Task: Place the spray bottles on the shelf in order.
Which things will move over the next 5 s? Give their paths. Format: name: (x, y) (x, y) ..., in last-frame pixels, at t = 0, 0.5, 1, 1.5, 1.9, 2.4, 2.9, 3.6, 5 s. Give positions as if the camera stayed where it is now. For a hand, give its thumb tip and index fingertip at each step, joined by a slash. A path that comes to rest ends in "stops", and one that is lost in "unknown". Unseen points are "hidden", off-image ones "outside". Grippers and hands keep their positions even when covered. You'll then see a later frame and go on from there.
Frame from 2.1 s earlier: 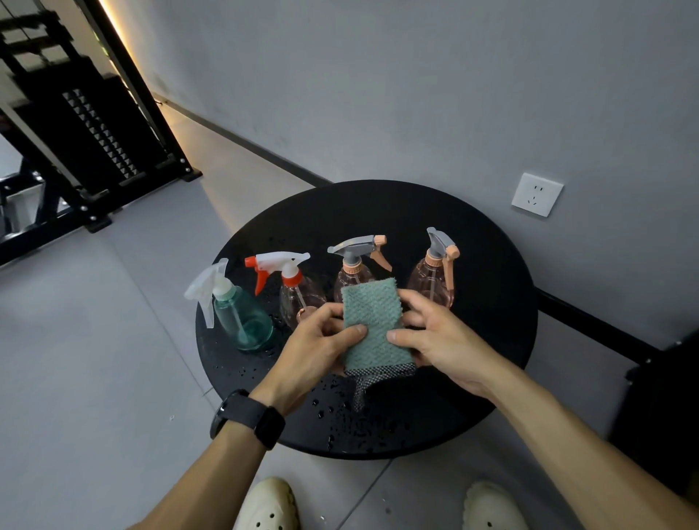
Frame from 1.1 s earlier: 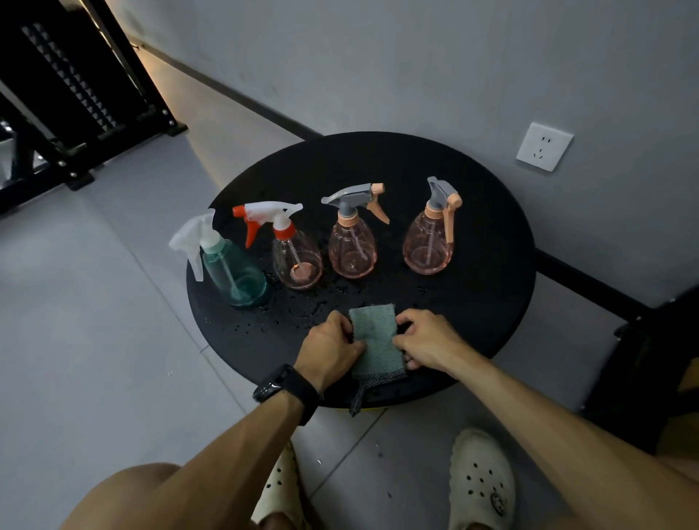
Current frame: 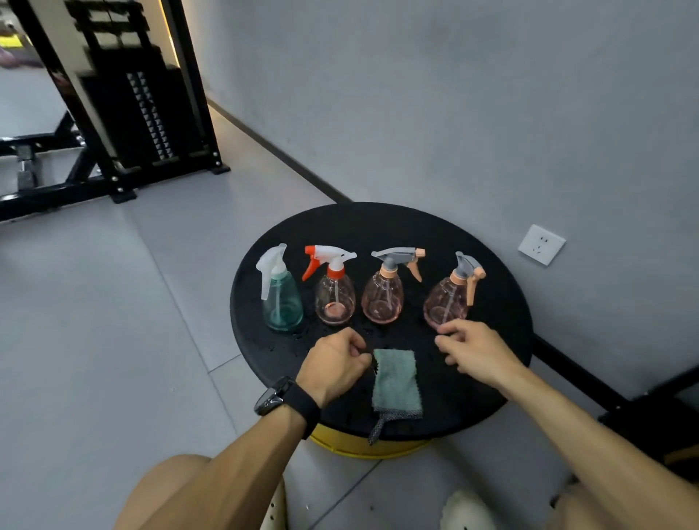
pink spray bottle with grey head: (449, 298) (449, 298) (448, 298) (450, 302) (483, 304) (557, 325) outside outside outside
left hand: (370, 353)/(365, 347) (383, 349)/(379, 340) (398, 341)/(394, 336) (400, 343)/(397, 342) (425, 316)/(424, 316) (501, 279)/(493, 270) outside/(677, 274) outside outside
right hand: (437, 336)/(434, 330) (465, 251)/(464, 247) (464, 262)/(467, 251) (464, 268)/(469, 253) (504, 266)/(504, 249) (612, 263)/(597, 257) outside outside outside

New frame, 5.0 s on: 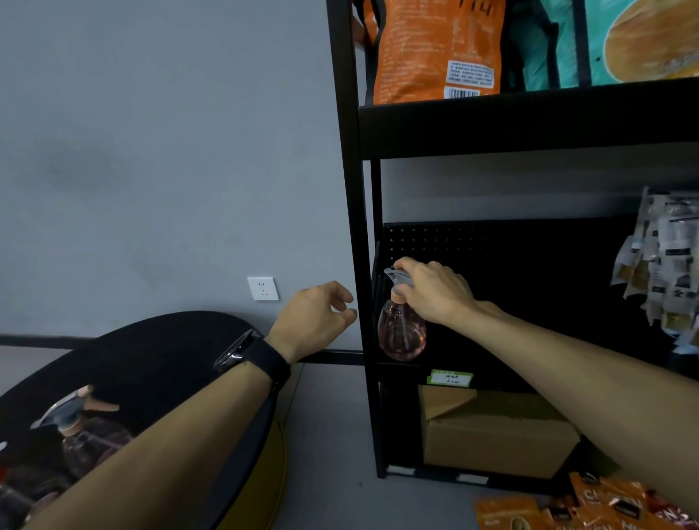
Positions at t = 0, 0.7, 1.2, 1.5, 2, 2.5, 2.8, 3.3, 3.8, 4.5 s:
pink spray bottle with grey head: (90, 439) (90, 439) (90, 439) (90, 439) (90, 439) (90, 439) (90, 439) (90, 439) (90, 439) (66, 451)
left hand: (354, 305)/(351, 297) (347, 301)/(344, 294) (346, 284)/(343, 276) (343, 270)/(340, 260) (286, 266)/(284, 252) (168, 310)/(173, 293) (51, 367)/(56, 350) outside (3, 470)/(7, 457) (50, 464)/(46, 461)
right hand: (398, 282)/(396, 264) (393, 282)/(389, 266) (399, 255)/(402, 244) (388, 246)/(392, 246) (341, 245)/(342, 240) (238, 296)/(246, 292) (167, 336)/(178, 338) (85, 400)/(97, 394) (61, 413)/(58, 385) (50, 418)/(49, 402)

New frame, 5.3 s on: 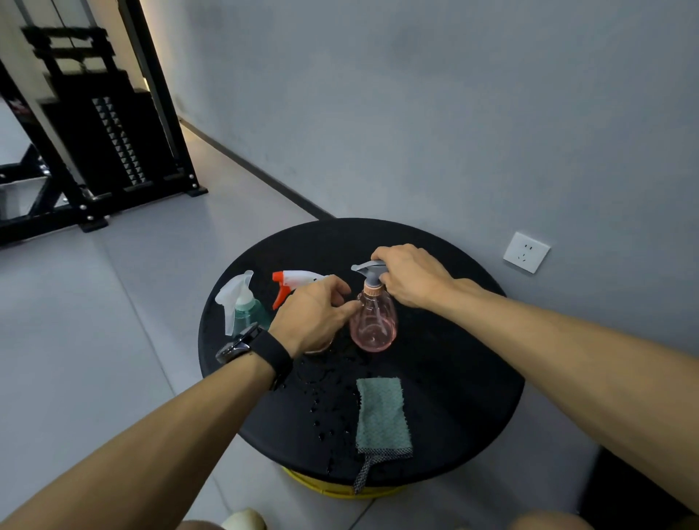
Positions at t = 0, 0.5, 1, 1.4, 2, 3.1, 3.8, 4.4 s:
pink spray bottle with grey head: (374, 315) (433, 297) (611, 325) outside outside outside outside outside
left hand: (362, 299)/(348, 291) (421, 256)/(401, 242) (608, 220)/(559, 194) outside unknown
right hand: (382, 270)/(378, 267) (450, 236)/(444, 234) (669, 221)/(631, 218) outside unknown

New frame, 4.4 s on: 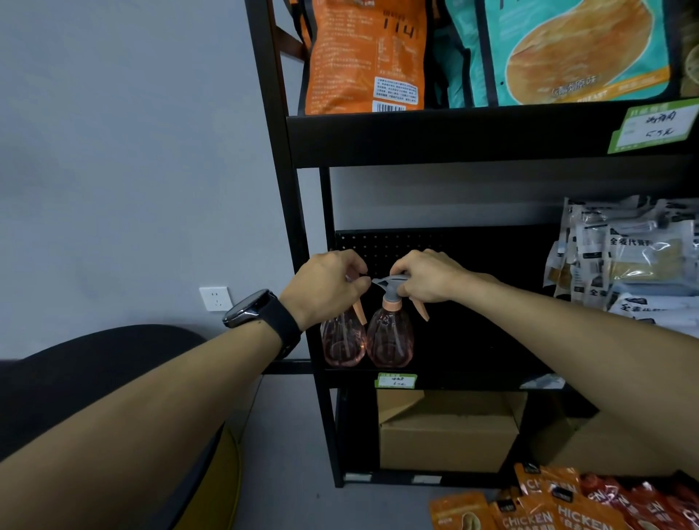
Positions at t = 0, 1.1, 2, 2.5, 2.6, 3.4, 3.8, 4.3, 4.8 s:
left hand: (367, 275)/(364, 271) (361, 249)/(356, 243) (124, 239)/(129, 229) outside outside outside outside outside outside
right hand: (396, 286)/(392, 285) (384, 248)/(386, 237) (175, 231)/(192, 224) outside outside outside outside outside outside

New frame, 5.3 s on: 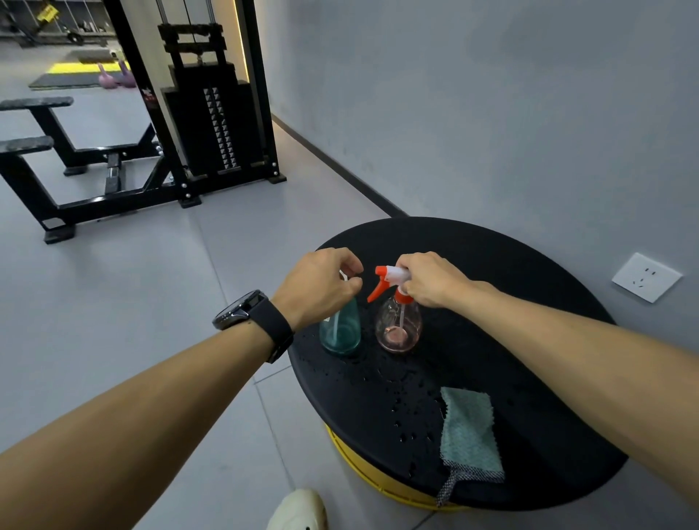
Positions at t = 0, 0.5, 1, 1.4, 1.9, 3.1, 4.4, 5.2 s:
clear spray bottle with white and red head: (399, 318) (409, 311) (461, 276) (555, 259) outside hidden hidden hidden
left hand: (358, 271)/(360, 264) (361, 262)/(363, 255) (400, 221)/(401, 212) (508, 177)/(499, 165) outside unknown
right hand: (400, 290)/(398, 276) (415, 281)/(413, 263) (477, 231)/(477, 216) (621, 168)/(610, 157) outside unknown

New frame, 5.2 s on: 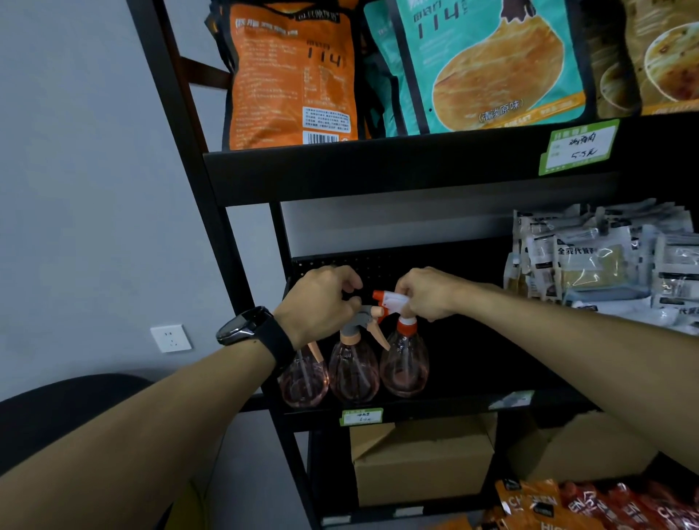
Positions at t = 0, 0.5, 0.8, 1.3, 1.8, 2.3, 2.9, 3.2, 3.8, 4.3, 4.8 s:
left hand: (357, 293)/(361, 279) (356, 292)/(359, 278) (351, 289)/(355, 276) (334, 274)/(337, 261) (266, 257)/(271, 239) (38, 297)/(59, 269) outside outside outside outside outside
right hand: (404, 313)/(399, 306) (399, 319)/(394, 309) (399, 320)/(393, 306) (379, 284)/(383, 271) (308, 268)/(314, 255) (103, 313)/(124, 285) outside outside outside outside outside

